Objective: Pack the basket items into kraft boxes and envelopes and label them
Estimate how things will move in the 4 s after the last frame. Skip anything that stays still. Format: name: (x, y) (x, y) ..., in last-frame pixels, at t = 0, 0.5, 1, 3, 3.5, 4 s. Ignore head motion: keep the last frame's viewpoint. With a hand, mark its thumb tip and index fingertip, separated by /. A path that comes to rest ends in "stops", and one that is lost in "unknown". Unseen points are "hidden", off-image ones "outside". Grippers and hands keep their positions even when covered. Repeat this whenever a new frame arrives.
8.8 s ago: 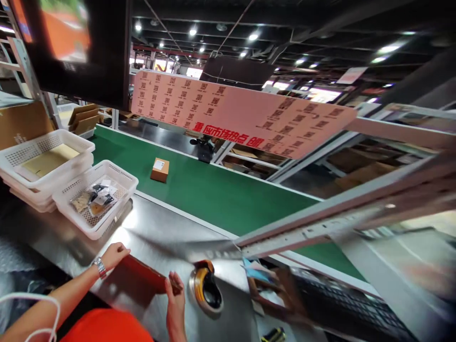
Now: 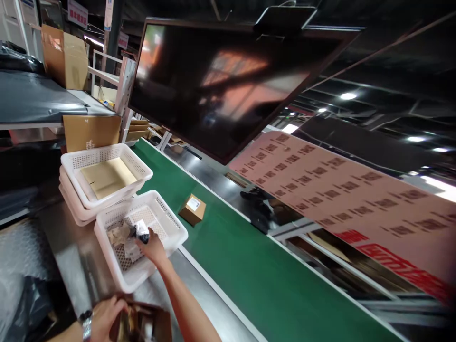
kraft cardboard box: (142, 324) (143, 329) (144, 334) outside hidden hidden
clear packet with black item and white sticker: (142, 233) (145, 329) stops
clear packet with tan items: (119, 234) (119, 234) (163, 272) outside stops
white shipping label: (134, 247) (134, 247) (134, 247) hidden hidden (174, 283)
right hand: (138, 241)/(148, 229) (120, 235)/(123, 228) (159, 269)/(167, 263) outside unknown

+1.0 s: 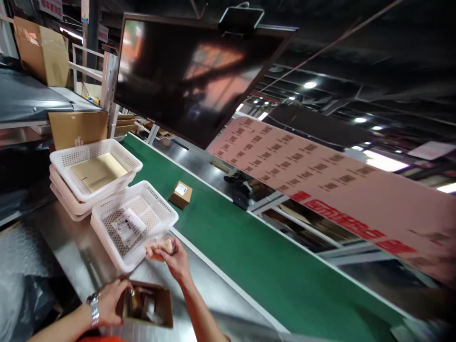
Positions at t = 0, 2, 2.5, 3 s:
kraft cardboard box: (147, 306) (154, 325) hidden hidden
clear packet with tan items: (160, 248) (158, 330) stops
white shipping label: (130, 227) hidden hidden (168, 251)
right hand: (156, 248)/(162, 242) (180, 329)/(175, 314) unknown

